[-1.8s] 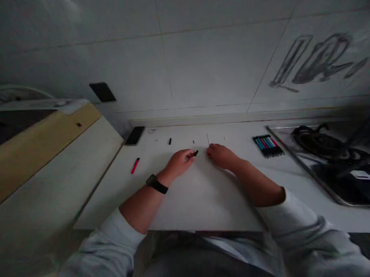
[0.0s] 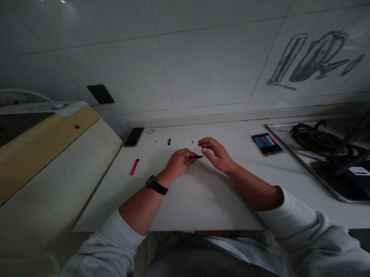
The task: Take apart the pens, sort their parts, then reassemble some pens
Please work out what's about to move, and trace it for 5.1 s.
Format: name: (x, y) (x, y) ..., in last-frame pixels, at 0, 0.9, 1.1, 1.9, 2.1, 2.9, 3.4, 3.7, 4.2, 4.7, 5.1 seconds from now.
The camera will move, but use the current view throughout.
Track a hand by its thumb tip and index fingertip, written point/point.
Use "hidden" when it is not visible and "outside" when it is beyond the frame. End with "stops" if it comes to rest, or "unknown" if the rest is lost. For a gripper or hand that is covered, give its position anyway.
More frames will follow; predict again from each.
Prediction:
black pen grip section: (197, 157) (192, 150) (191, 150) (193, 153) stops
pink pen barrel: hidden (212, 145) (212, 143) (207, 151) (205, 153) stops
thin white ink refill: (206, 156) (200, 147) (200, 146) (200, 152) hidden hidden hidden hidden hidden hidden hidden
left hand: (196, 159)/(199, 158) (190, 152)/(192, 151) (190, 152)/(191, 151) (192, 155)/(194, 154) (193, 155)/(195, 154) (193, 156)/(194, 156) (191, 153)/(191, 154) (189, 150)/(191, 155) (190, 152)/(191, 156) (192, 153)/(191, 154) (191, 151)/(191, 158)
right hand: (202, 151)/(198, 144) (212, 148)/(210, 148) (211, 145)/(210, 145) (208, 151)/(206, 152) (206, 154)/(203, 154) (204, 154)/(201, 155) stops

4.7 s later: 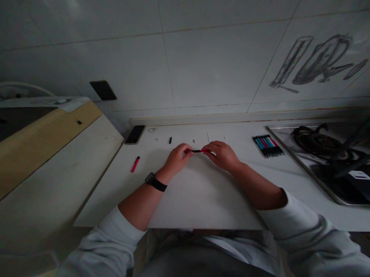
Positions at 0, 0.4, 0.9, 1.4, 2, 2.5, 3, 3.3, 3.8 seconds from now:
black pen grip section: (196, 151) (196, 152) (193, 148) (217, 152) (224, 146) (244, 137) (263, 136) (262, 138) hidden
pink pen barrel: (205, 152) (205, 153) (202, 147) (220, 140) (228, 135) (249, 127) (268, 128) (267, 132) hidden
left hand: (193, 152)/(192, 153) (191, 150)/(192, 157) (190, 151)/(191, 150) (198, 159)/(200, 157) (197, 157)/(199, 158) stops
right hand: (205, 152)/(202, 151) (204, 153)/(201, 152) (208, 148)/(207, 145) (222, 132)/(224, 127) (231, 127)/(233, 125) (256, 117)/(259, 115) (272, 119)/(277, 118) (268, 122)/(271, 121) (252, 137)/(252, 134)

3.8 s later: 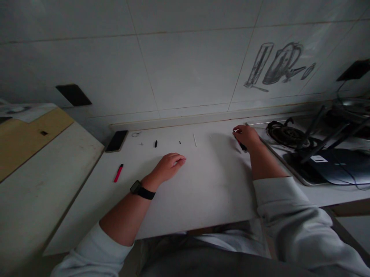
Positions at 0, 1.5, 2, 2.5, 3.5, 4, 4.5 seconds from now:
pink pen barrel: (119, 173) (119, 173) (119, 173) (120, 171) (178, 150) (178, 150) (180, 152)
left hand: (185, 161)/(187, 161) (181, 160)/(187, 160) (153, 145)/(153, 145) (127, 165)/(120, 166) (182, 154)/(181, 152) stops
right hand: (234, 134)/(233, 132) (211, 133)/(208, 131) (190, 163)/(191, 164) (190, 162)/(190, 164) (185, 159)/(183, 158) (187, 156)/(186, 160) (217, 138)/(211, 135)

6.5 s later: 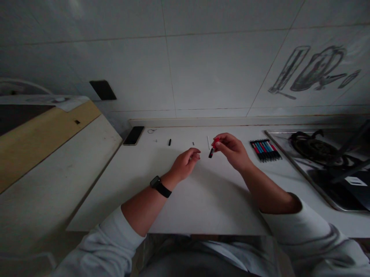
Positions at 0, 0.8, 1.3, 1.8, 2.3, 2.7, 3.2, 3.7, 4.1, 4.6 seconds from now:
pink pen barrel: (214, 148) (217, 167) stops
black pen grip section: (170, 142) (170, 142) (170, 142) (171, 143) (169, 137) (205, 132) (201, 144) (197, 148) stops
silver pen tip cone: (156, 141) (156, 141) hidden hidden hidden hidden (187, 148) (190, 149) stops
left hand: (198, 155)/(201, 154) (156, 142)/(154, 136) (157, 143)/(157, 144) (162, 138)/(161, 137) (157, 133)/(156, 135) (163, 134)/(161, 135) (188, 145)/(186, 144) (190, 147)/(189, 150) (191, 148)/(190, 152) (193, 149)/(191, 153)
right hand: (216, 143)/(215, 141) (217, 169)/(216, 168) (188, 153)/(185, 148) (171, 141)/(172, 142) (171, 138)/(170, 137) (207, 134)/(206, 134) (204, 148)/(203, 145) (200, 151)/(199, 149) stops

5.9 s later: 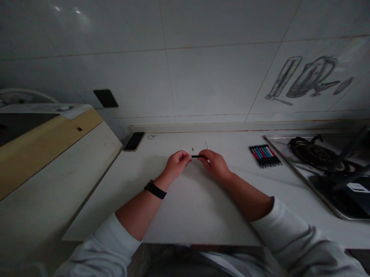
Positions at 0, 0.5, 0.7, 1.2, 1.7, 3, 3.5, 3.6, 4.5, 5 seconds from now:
black pen grip section: (195, 156) (194, 161) (191, 155) (179, 147) (186, 151) (194, 161) (194, 160) stops
small pen spring: (193, 149) (193, 149) (193, 149) (193, 149) (195, 148) (200, 162) (199, 160) hidden hidden hidden
thin white ink refill: (207, 145) (207, 145) (207, 145) (207, 145) (207, 145) (207, 145) (207, 145) (207, 145) (204, 152) (202, 155)
left hand: (191, 156)/(189, 159) (195, 164)/(195, 158) (189, 158)/(191, 158) (179, 150)/(181, 150) (185, 154)/(186, 152) (193, 162)/(195, 161) (193, 162)/(194, 160) (193, 162)/(195, 159) (192, 160)/(194, 158) (192, 160)/(193, 157)
right hand: (199, 158)/(198, 158) (197, 162)/(197, 162) (199, 153)/(198, 153) (194, 148)/(191, 149) (198, 151)/(197, 150) (203, 163)/(202, 163) (202, 162)/(199, 162) (200, 161)/(198, 161) (215, 154)/(213, 155) (208, 155)/(205, 155)

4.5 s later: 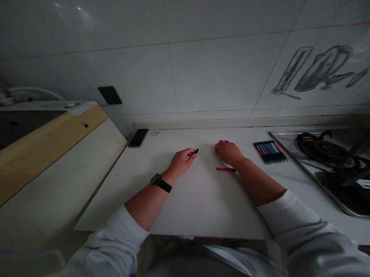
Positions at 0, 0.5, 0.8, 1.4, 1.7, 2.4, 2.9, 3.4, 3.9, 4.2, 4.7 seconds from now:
pink pen barrel: (225, 169) (225, 169) (225, 169) (225, 169) (225, 169) (225, 169) (215, 146) (216, 144) (212, 150) (210, 153) (209, 155)
thin white ink refill: (208, 148) (206, 151) (207, 152) (206, 155) (209, 157) (201, 142) (200, 141) (204, 146) (203, 150) hidden hidden
right hand: (219, 150)/(217, 151) (211, 151)/(209, 151) (210, 153)/(208, 153) (207, 156)/(204, 157) (203, 160)/(202, 153) (217, 157)/(221, 156) (212, 149)/(211, 149) (215, 146)/(212, 145) (211, 151)/(209, 150) (208, 155)/(206, 154) (207, 155)/(205, 155)

